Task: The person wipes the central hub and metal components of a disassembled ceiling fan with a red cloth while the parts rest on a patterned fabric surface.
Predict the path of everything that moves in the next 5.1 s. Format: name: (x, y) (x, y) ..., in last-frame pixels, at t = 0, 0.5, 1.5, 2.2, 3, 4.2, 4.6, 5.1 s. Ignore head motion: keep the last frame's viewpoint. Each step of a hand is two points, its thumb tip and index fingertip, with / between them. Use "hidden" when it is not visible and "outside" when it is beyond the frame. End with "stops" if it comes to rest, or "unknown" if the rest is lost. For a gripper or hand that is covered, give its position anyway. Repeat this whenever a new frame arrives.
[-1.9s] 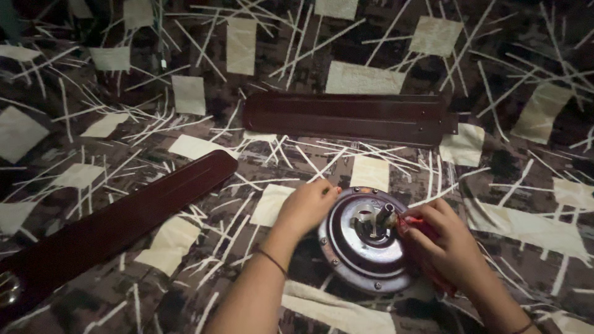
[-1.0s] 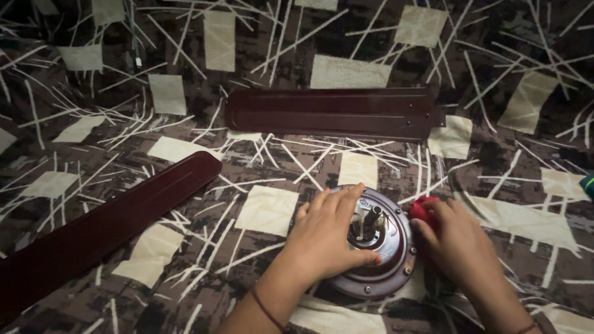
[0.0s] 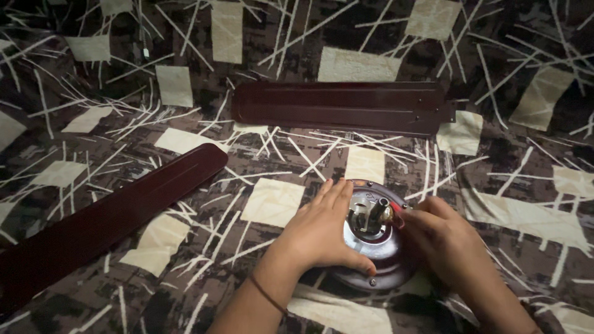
red cloth: (408, 223) (418, 252) (426, 269) (419, 263) (421, 269) (435, 231) (419, 241) (431, 267)
right hand: (402, 228)/(402, 215) (399, 247)/(383, 232) (409, 237)/(411, 231) (408, 231)/(404, 221) (405, 260)/(407, 252) (383, 264)/(375, 254) (393, 247)/(390, 238) (420, 225)/(420, 221)

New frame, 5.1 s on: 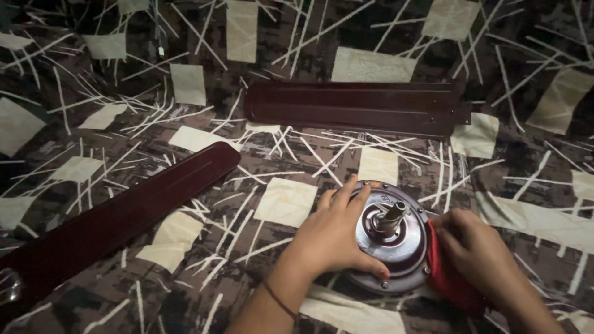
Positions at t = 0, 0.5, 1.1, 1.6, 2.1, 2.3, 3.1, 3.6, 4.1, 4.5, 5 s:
red cloth: (448, 274) (437, 272) (419, 253) (419, 241) (402, 269) (396, 299) (414, 266) (398, 262) (417, 266) stops
round metal fan motor hub: (384, 238) (373, 228) (369, 224) (365, 221) (359, 236) (353, 258) (361, 229) (355, 220) (365, 228) stops
left hand: (384, 281)/(368, 183) (346, 254)/(345, 182) (373, 265)/(355, 180) (376, 261)/(353, 179) (368, 260)/(346, 199) (355, 208)/(351, 210) (358, 185)/(357, 177) (364, 173)/(356, 129) (359, 187)/(345, 171) stops
right hand: (437, 231)/(437, 226) (429, 240)/(425, 236) (381, 255)/(372, 233) (381, 253)/(373, 225) (380, 259)/(368, 243) (375, 260)/(371, 245) (406, 240)/(384, 217) (386, 251)/(370, 234) (404, 231)/(399, 223) (405, 230)/(402, 221) (380, 260)/(375, 251)

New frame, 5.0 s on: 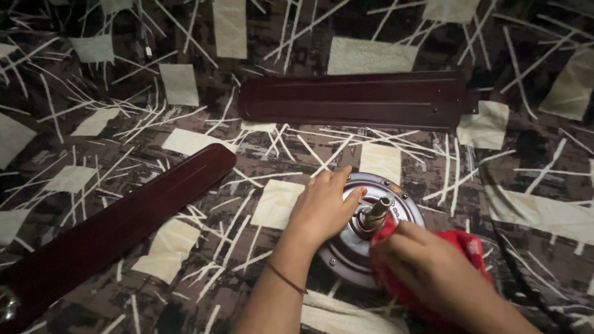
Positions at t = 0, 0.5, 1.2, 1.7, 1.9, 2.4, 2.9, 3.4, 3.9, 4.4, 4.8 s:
red cloth: (429, 267) (424, 280) (417, 280) (430, 273) (421, 272) (420, 274) (424, 268) (432, 262) (433, 271) (443, 269) (442, 278)
left hand: (362, 189)/(345, 166) (361, 188)/(346, 166) (362, 189)/(346, 166) (360, 188)/(345, 166) (349, 172)/(345, 160) (364, 168)/(359, 158) (372, 179)/(362, 170) (355, 175)/(346, 165) (357, 180)/(350, 165) (343, 174)/(322, 186) (342, 174)/(327, 190)
right hand: (388, 265)/(382, 256) (399, 239)/(398, 222) (394, 252)/(389, 240) (410, 227)/(407, 217) (385, 262)/(383, 253) (399, 238)/(396, 229) (385, 261)/(373, 245) (380, 253)/(383, 238) (411, 222)/(407, 212) (368, 291)/(351, 266) (425, 238)/(420, 226)

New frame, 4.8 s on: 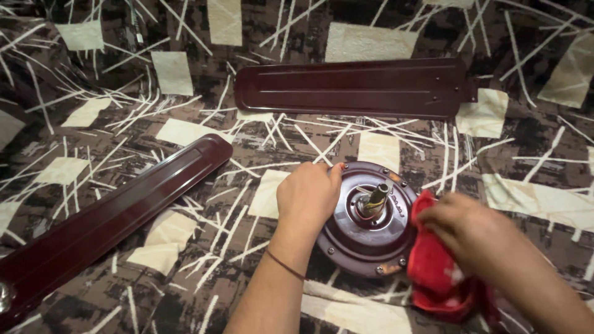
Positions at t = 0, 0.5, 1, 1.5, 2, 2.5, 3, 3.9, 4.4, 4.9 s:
red cloth: (441, 267) (415, 264) (414, 273) (419, 276) (418, 277) (426, 278) (416, 275) (424, 264) (424, 266) (420, 274)
round metal fan motor hub: (369, 219) (370, 219) (373, 223) (378, 223) stops
left hand: (341, 164)/(325, 180) (353, 186)/(325, 172) (364, 184)/(353, 157) (373, 178)/(364, 158) (371, 180)/(364, 160) (371, 178)/(363, 159) (374, 174)/(365, 159) (393, 242)/(387, 171) stops
right hand: (424, 228)/(419, 216) (392, 246)/(393, 233) (390, 256)/(380, 236) (388, 253)/(378, 233) (406, 260)/(384, 232) (420, 243)/(409, 222) (396, 261)/(391, 245) (413, 217)/(417, 210) (412, 221)/(420, 215) (405, 234)/(412, 223)

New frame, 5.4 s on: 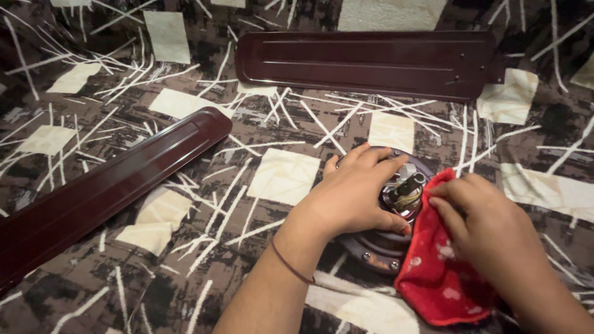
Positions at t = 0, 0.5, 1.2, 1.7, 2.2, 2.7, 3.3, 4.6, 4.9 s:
red cloth: (438, 262) (437, 274) (440, 268) (445, 271) (454, 276) (434, 268) (444, 277) (436, 264) (436, 265)
left hand: (405, 234)/(404, 156) (405, 235)/(405, 158) (390, 210)/(346, 148) (384, 206)/(370, 144) (383, 187)/(385, 147) (383, 184)/(384, 146) stops
right hand: (429, 201)/(439, 195) (435, 242)/(426, 225) (422, 214)/(429, 191) (445, 217)/(437, 199) (406, 251)/(390, 217) (422, 223)/(427, 211) (413, 251)/(405, 234) (425, 210)/(431, 204) (429, 207)/(426, 194)

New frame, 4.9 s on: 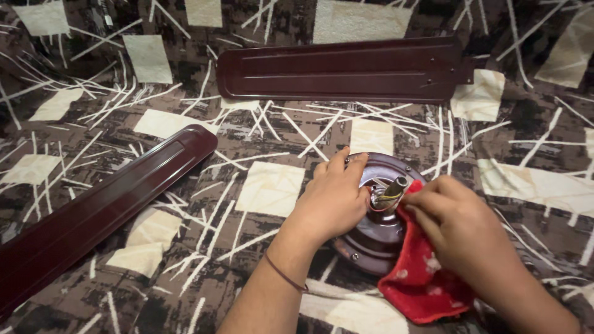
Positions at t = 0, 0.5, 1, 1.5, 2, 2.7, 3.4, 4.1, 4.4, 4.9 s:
right hand: (410, 211)/(406, 199) (411, 242)/(398, 230) (416, 224)/(418, 209) (412, 221)/(418, 212) (400, 250)/(387, 228) (407, 245)/(390, 226) (421, 218)/(411, 203) (436, 250)/(405, 217) (427, 236)/(409, 210) (421, 214)/(420, 202)

